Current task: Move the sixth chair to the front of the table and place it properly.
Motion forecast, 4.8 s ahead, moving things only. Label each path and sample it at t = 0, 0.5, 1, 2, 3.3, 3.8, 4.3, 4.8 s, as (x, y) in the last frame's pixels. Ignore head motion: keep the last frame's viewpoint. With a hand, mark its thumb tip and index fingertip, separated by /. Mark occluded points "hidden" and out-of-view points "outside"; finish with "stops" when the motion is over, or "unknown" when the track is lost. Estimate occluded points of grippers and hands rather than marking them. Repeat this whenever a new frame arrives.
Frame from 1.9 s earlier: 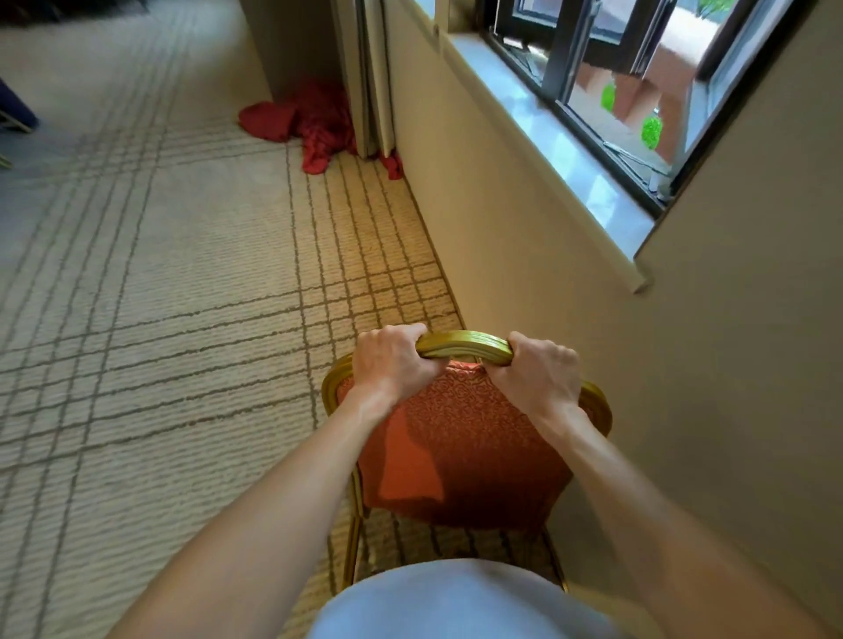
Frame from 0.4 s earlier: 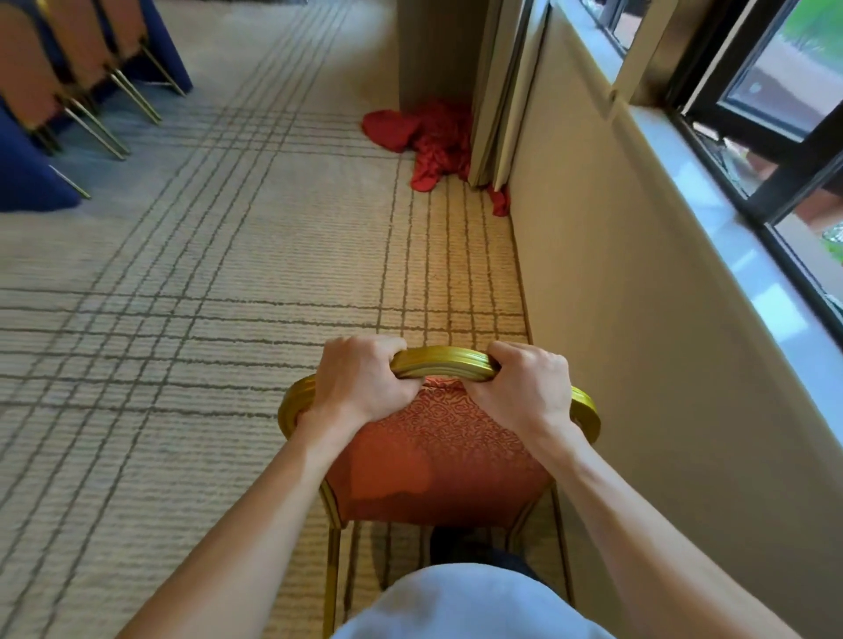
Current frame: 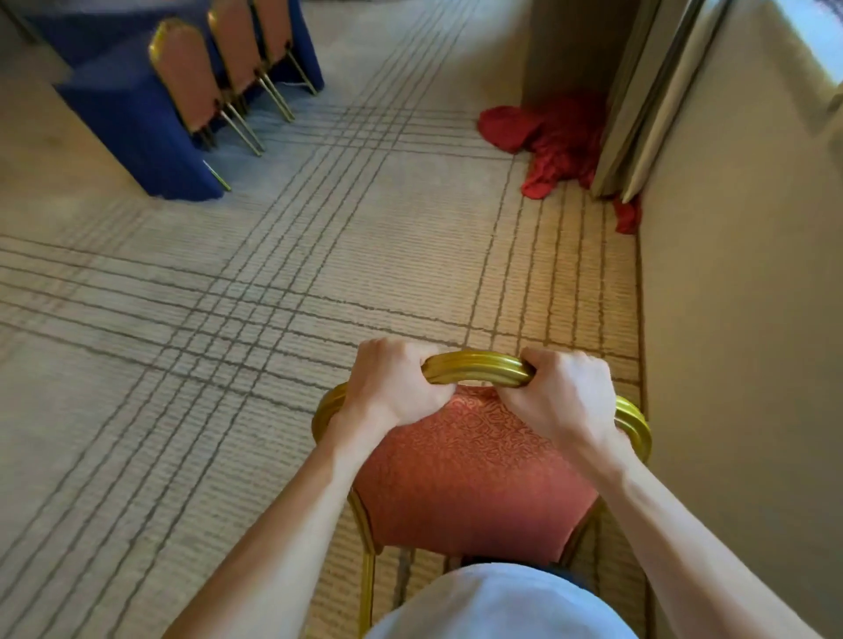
red banquet chair with gold frame: (474, 468) (469, 312) (434, 192) (432, 64) outside outside outside outside
left hand: (450, 373)/(432, 382) (444, 257)/(419, 254) (417, 160)/(395, 152) (418, 50)/(404, 42) outside outside outside outside
right hand: (501, 373)/(537, 384) (479, 254)/(509, 252) (450, 154)/(471, 149) (440, 48)/(456, 40) outside outside outside outside

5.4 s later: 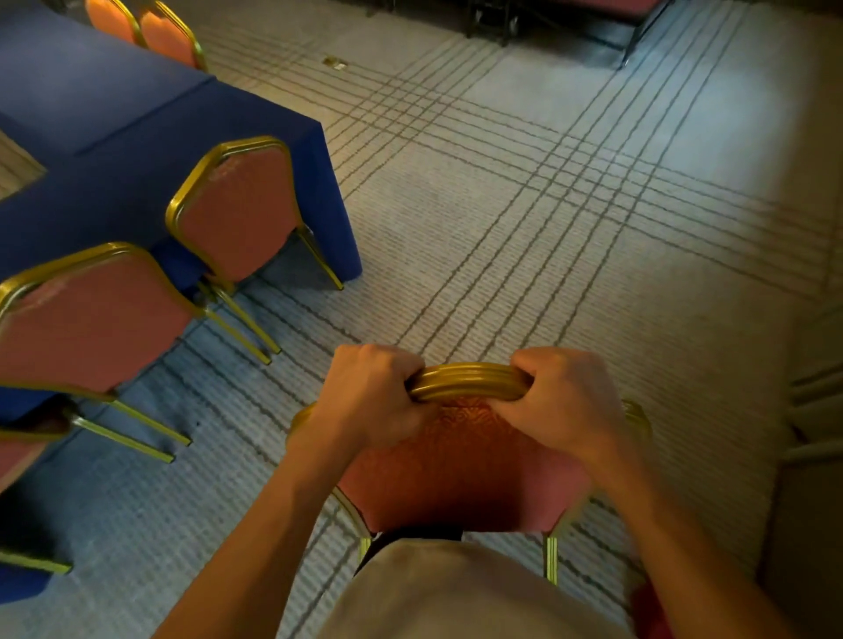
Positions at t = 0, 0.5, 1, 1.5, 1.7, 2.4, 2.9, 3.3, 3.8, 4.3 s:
red banquet chair with gold frame: (461, 456) (422, 226) (429, 125) (438, 47) (428, 36) outside outside outside outside outside
left hand: (430, 390)/(405, 394) (408, 197)/(386, 192) (413, 109)/(399, 98) (420, 37)/(407, 31) (412, 29)/(401, 10) outside outside outside outside outside
right hand: (486, 384)/(530, 391) (446, 196)/(473, 183) (444, 101)/(465, 96) (446, 34)/(462, 14) (437, 29)/(453, 8) outside outside outside outside outside

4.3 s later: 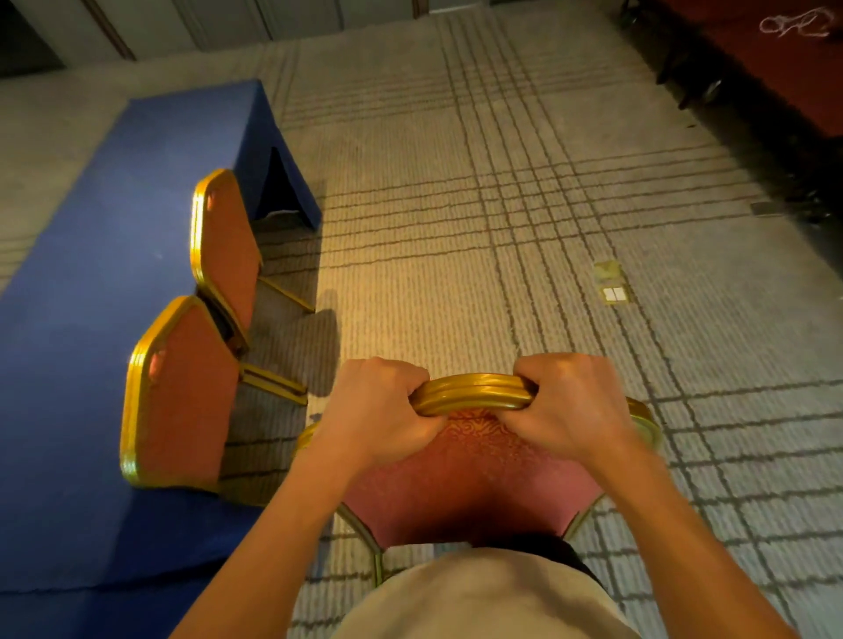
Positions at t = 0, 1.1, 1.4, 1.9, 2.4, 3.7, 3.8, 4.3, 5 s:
red banquet chair with gold frame: (470, 468) (376, 142) (367, 111) (344, 61) (287, 49) (222, 37) (219, 41) (210, 59) (227, 82)
left hand: (445, 404)/(407, 410) (353, 130)/(329, 116) (346, 104)/(325, 91) (318, 59)/(306, 53) (266, 57)/(250, 43) (204, 42)/(201, 39) (201, 46)/(199, 43) (197, 70)/(194, 65) (226, 92)/(222, 94)
right hand: (495, 395)/(538, 400) (384, 119)/(401, 118) (372, 91)/(386, 89) (342, 46)/(348, 45) (283, 38)/(289, 34) (217, 41)/(216, 25) (216, 47)/(212, 30) (202, 59)/(200, 47) (226, 78)/(222, 72)

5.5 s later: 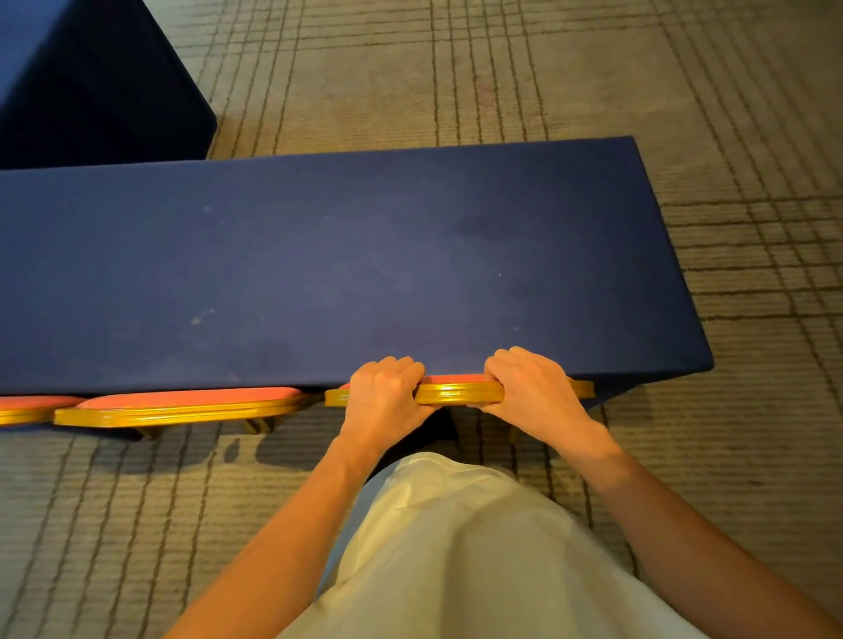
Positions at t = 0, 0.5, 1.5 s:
red banquet chair with gold frame: (458, 394) (458, 402) (459, 412)
left hand: (446, 394)/(415, 390) (446, 402)/(423, 392) (447, 421)/(443, 397)
right hand: (469, 392)/(483, 374) (470, 408)/(479, 391) (473, 423)/(468, 393)

